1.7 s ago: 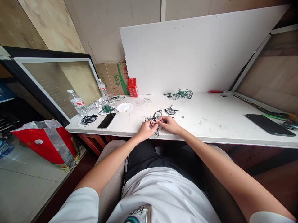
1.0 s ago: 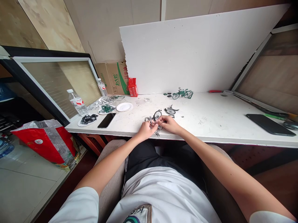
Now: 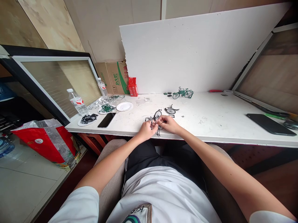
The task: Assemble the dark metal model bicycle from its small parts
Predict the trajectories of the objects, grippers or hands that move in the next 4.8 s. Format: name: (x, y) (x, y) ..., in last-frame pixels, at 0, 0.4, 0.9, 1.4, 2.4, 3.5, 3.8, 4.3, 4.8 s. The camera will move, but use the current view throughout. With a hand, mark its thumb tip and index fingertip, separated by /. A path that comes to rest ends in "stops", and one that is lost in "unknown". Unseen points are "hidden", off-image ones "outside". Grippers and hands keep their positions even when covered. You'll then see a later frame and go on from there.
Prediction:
partly assembled dark model bicycle: (156, 121) (155, 120) (156, 120) (156, 120) (155, 120) (149, 117) (150, 117) (147, 116) (146, 115)
small black chain guard: hidden hidden hidden hidden hidden (161, 119) (162, 118) (156, 127) (151, 124)
left hand: (157, 125)/(157, 127) (157, 125)/(156, 127) (157, 126)/(156, 127) (157, 125)/(156, 127) (158, 123)/(157, 126) (154, 117)/(152, 120) (153, 117)/(152, 120) (150, 115)/(148, 118) (150, 115)/(148, 117)
right hand: (157, 121)/(160, 124) (157, 121)/(160, 124) (157, 121)/(160, 124) (157, 121)/(161, 124) (157, 120)/(158, 123) (165, 114)/(164, 113) (160, 120)/(162, 117) (156, 137)/(156, 127) (152, 127)/(151, 127)

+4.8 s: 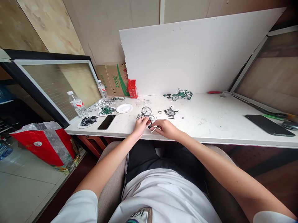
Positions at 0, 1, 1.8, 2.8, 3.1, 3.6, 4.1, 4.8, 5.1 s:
small black chain guard: (151, 126) (155, 120) stops
left hand: (150, 116)/(148, 119) (154, 119)/(153, 121) (157, 127)/(155, 120) stops
right hand: (152, 129)/(151, 129) (156, 122)/(157, 125) (157, 119)/(159, 124) (157, 121)/(159, 124) stops

